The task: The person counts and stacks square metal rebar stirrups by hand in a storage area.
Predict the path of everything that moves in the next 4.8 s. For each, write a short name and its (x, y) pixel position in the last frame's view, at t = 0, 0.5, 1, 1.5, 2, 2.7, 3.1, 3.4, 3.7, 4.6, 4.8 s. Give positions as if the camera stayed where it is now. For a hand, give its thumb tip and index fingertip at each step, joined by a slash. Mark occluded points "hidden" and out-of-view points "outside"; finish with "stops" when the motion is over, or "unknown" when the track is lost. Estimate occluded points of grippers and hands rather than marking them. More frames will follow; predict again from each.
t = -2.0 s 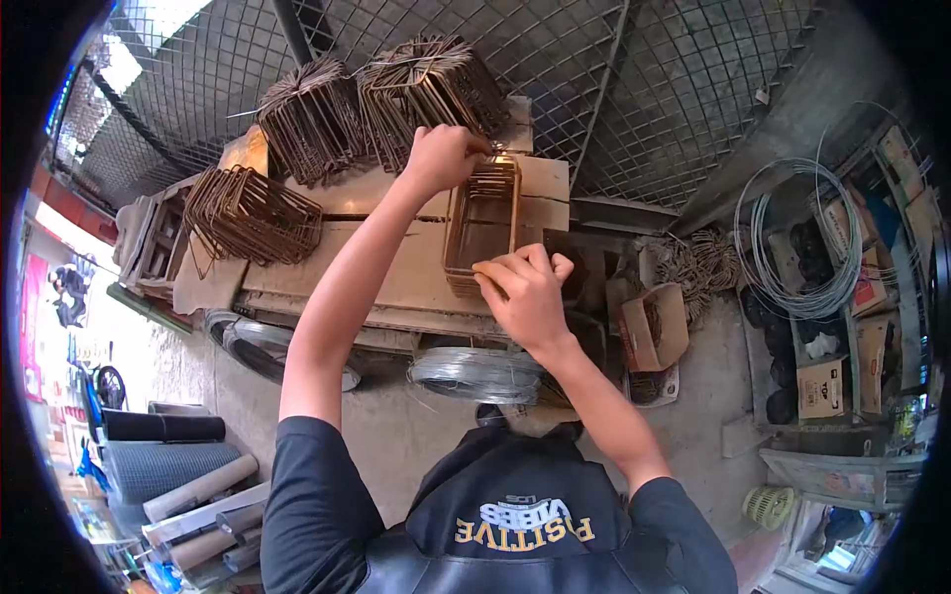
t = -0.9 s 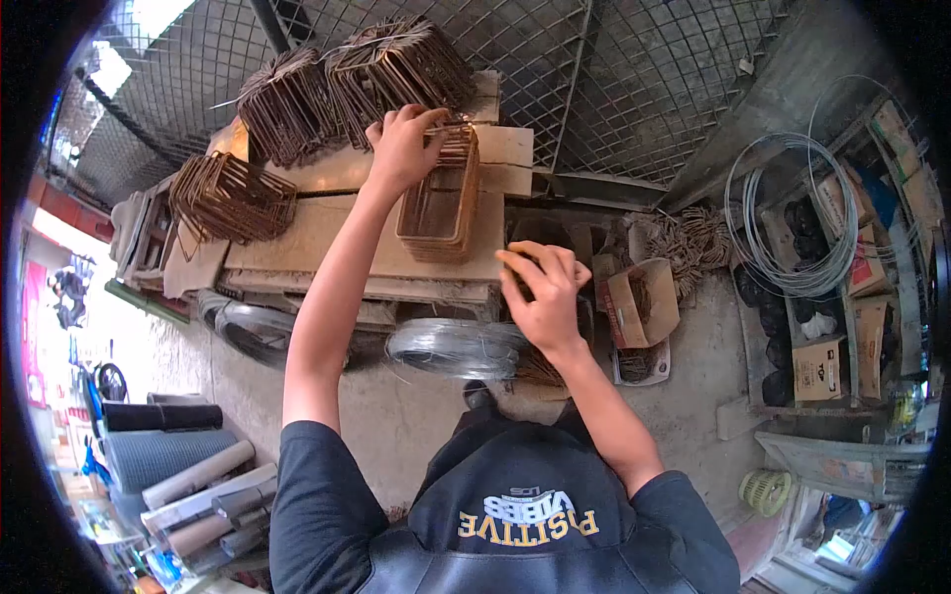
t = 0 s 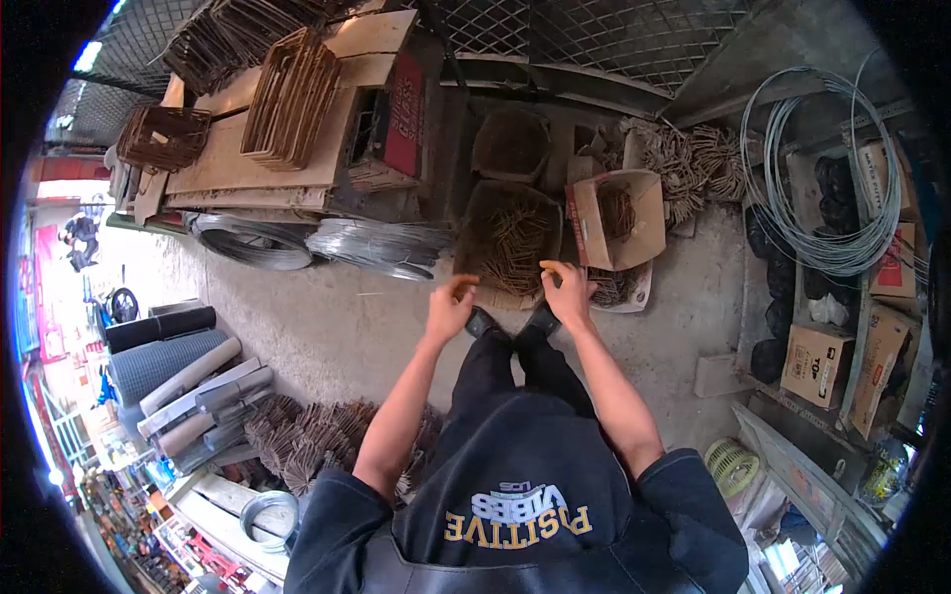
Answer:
rusty rectangular rebar stirrup: hidden hidden (495, 234) (494, 229) (530, 235) (397, 186) (256, 139) (249, 100) (263, 93) (271, 99) (270, 99)
left hand: (473, 290)/(474, 279) (477, 268)/(476, 266) (484, 243)/(482, 242) (474, 244)/(473, 240) (483, 252)/(480, 234) (304, 201)/(301, 174) (200, 103)/(207, 82) (250, 49)/(262, 37) (267, 46)/(277, 38) (275, 49)/(281, 39) (280, 47)/(284, 39)
right hand: (543, 271)/(542, 262) (526, 244)/(525, 238) (506, 228)/(510, 218) (524, 226)/(526, 219) (592, 248)/(595, 238) (486, 228)/(498, 197) (302, 197)/(293, 183) (229, 172)/(225, 163) (240, 163)/(238, 153) (259, 167)/(256, 159) (257, 169)/(254, 158)

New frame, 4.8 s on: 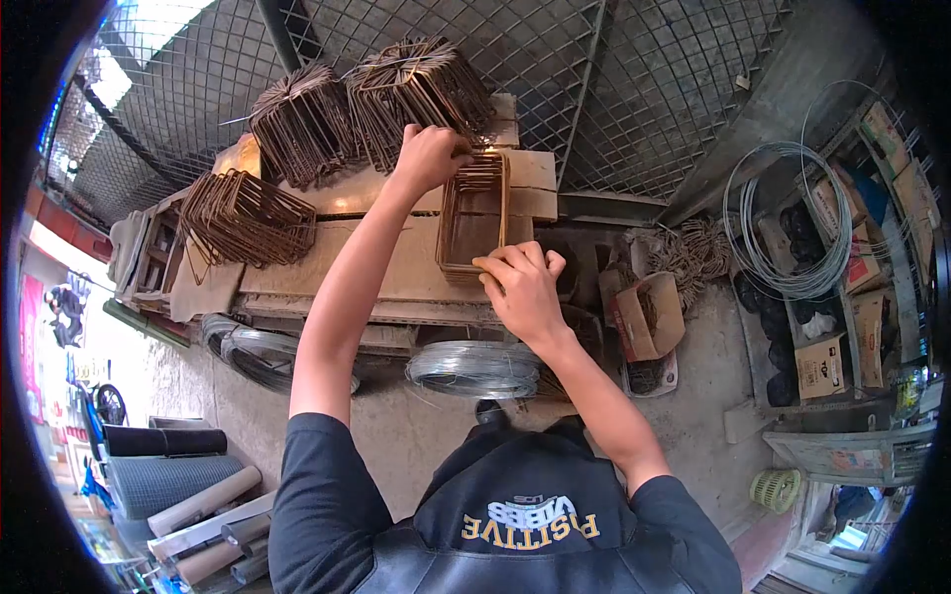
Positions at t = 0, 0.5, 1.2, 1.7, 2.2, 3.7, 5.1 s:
rusty rectangular rebar stirrup: hidden hidden hidden hidden hidden (656, 330) (473, 208)
left hand: (466, 159)/(464, 152) (490, 171)/(487, 147) (627, 356)/(628, 348) (561, 389)/(560, 389) (545, 355)/(542, 352) (599, 332)/(606, 323) (462, 150)/(462, 143)
right hand: (486, 278)/(481, 265) (550, 305)/(545, 277) (651, 354)/(646, 345) (604, 365)/(599, 359) (555, 348)/(554, 345) (694, 351)/(697, 344) (495, 273)/(494, 262)

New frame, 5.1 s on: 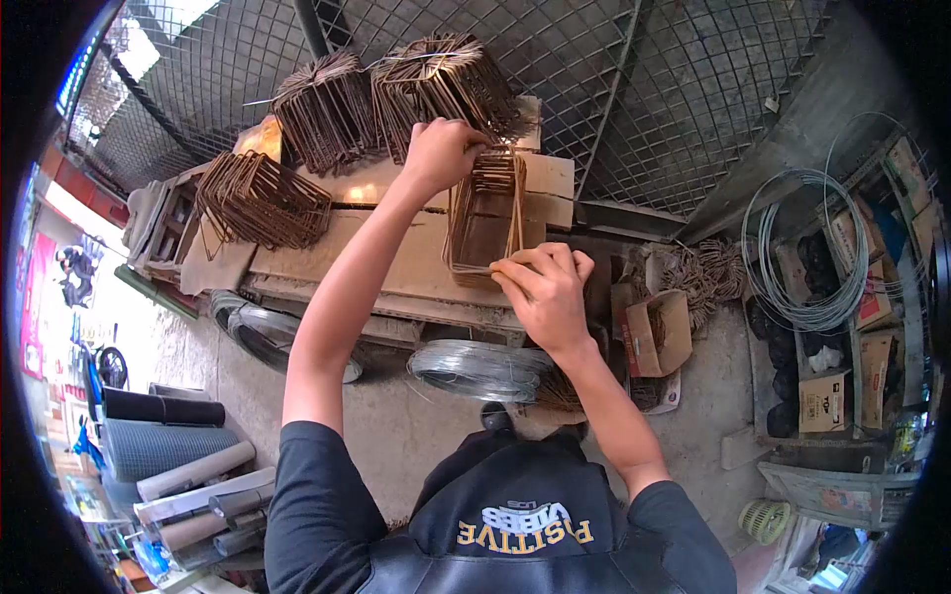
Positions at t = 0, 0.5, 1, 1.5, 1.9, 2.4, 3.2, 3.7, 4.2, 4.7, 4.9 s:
rusty rectangular rebar stirrup: hidden hidden hidden hidden hidden hidden hidden hidden hidden (567, 363) (594, 361)
left hand: (480, 151)/(481, 144) (482, 152)/(476, 145) (481, 154)/(474, 146) (479, 157)/(471, 149) (471, 167)/(465, 149) (547, 320)/(547, 304) (566, 398)/(565, 398) (532, 368)/(536, 367) (534, 357)/(538, 356) (548, 368)/(550, 366) (578, 368)/(574, 365)
right hand: (500, 279)/(500, 267) (489, 276)/(490, 263) (491, 277)/(488, 270) (488, 278)/(484, 268) (508, 291)/(502, 267) (631, 339)/(629, 324) (609, 377)/(606, 373) (556, 342)/(558, 340) (551, 345)/(552, 339) (591, 359)/(593, 354) (622, 367)/(624, 359)

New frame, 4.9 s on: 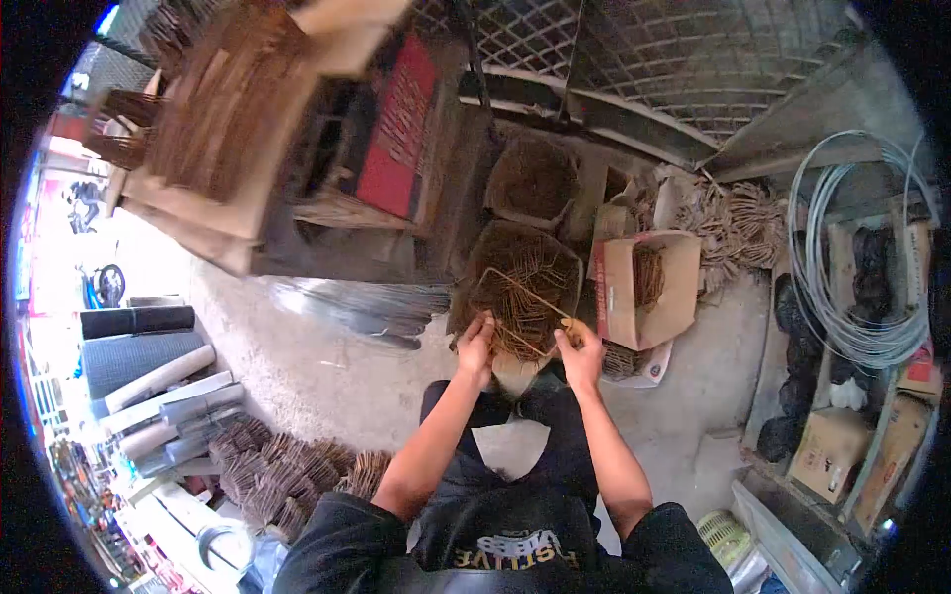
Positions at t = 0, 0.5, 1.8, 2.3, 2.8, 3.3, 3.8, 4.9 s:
rusty rectangular rebar stirrup: (522, 313) (516, 331) (187, 86) stops
left hand: (491, 319)/(492, 312) (450, 364)/(448, 328) (170, 56)/(187, 44) (171, 64)/(188, 55) (129, 214)/(135, 196) (297, 356)/(302, 339) (487, 379)/(491, 369) (485, 281)/(495, 281)
right hand: (556, 334)/(564, 322) (592, 374)/(594, 356) (134, 205)/(134, 188) (141, 204)/(139, 182) (166, 231)/(157, 183) (496, 354)/(497, 318) (571, 376)/(567, 360) (499, 275)/(511, 277)

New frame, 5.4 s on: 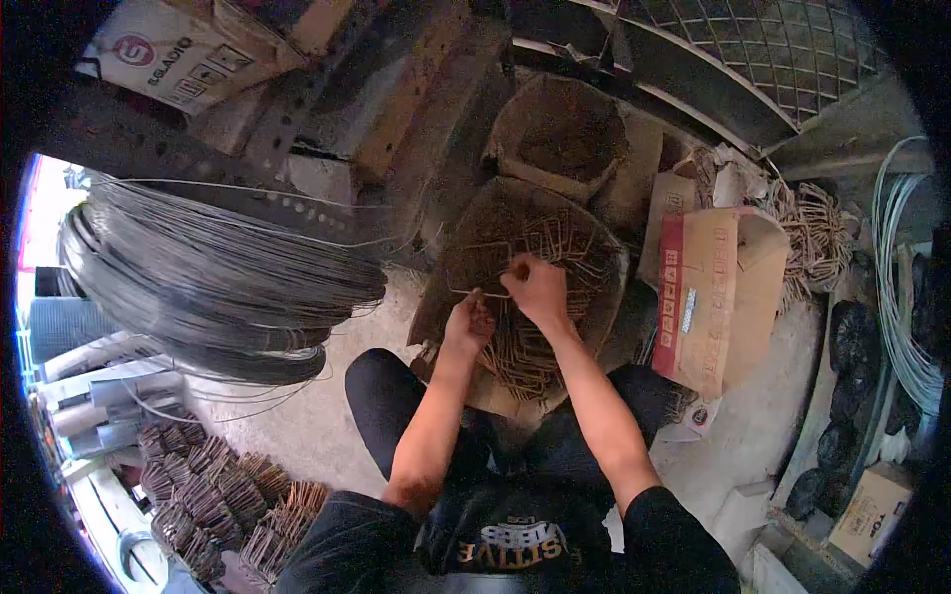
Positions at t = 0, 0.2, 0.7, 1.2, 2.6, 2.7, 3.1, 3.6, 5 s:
rusty rectangular rebar stirrup: (480, 269) (488, 276) (764, 424) hidden hidden hidden hidden hidden hidden
right hand: (505, 277)/(516, 272) (539, 302)/(547, 297) (792, 528)/(804, 469) unknown

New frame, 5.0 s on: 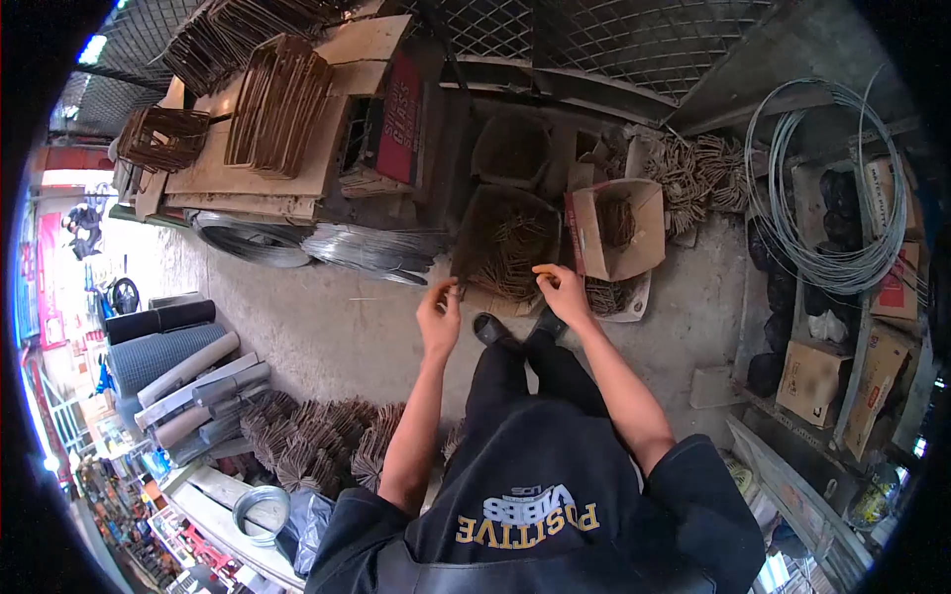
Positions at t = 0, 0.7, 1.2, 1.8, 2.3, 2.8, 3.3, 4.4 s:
rusty rectangular rebar stirrup: hidden hidden (489, 238) (524, 256) (480, 262) (259, 206) (223, 119) (240, 109)
left hand: (451, 289)/(448, 279) (473, 245)/(472, 242) (469, 243)/(475, 242) (496, 265)/(495, 263) (428, 260)/(421, 251) (207, 188)/(213, 172) (221, 72)/(228, 60) (240, 69)/(249, 61)
right hand: (538, 278)/(534, 269) (508, 233)/(508, 229) (499, 226)/(493, 219) (555, 279)/(555, 272) (547, 280)/(542, 271) (334, 266)/(326, 250) (224, 195)/(220, 184) (240, 185)/(235, 167)

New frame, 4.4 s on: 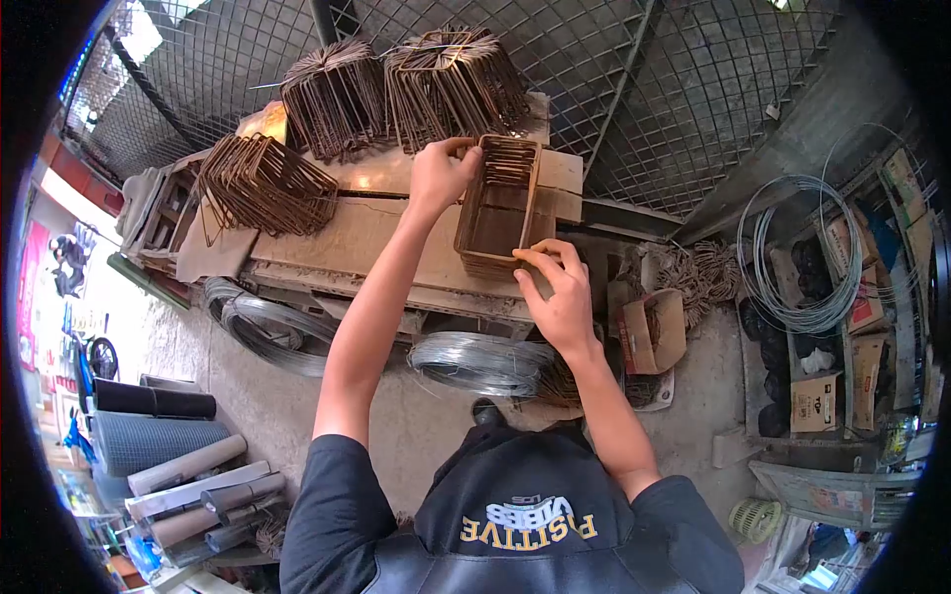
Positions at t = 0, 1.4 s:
left hand: (477, 153)/(470, 147) (563, 388)/(561, 388)
right hand: (522, 275)/(521, 256) (609, 368)/(606, 362)

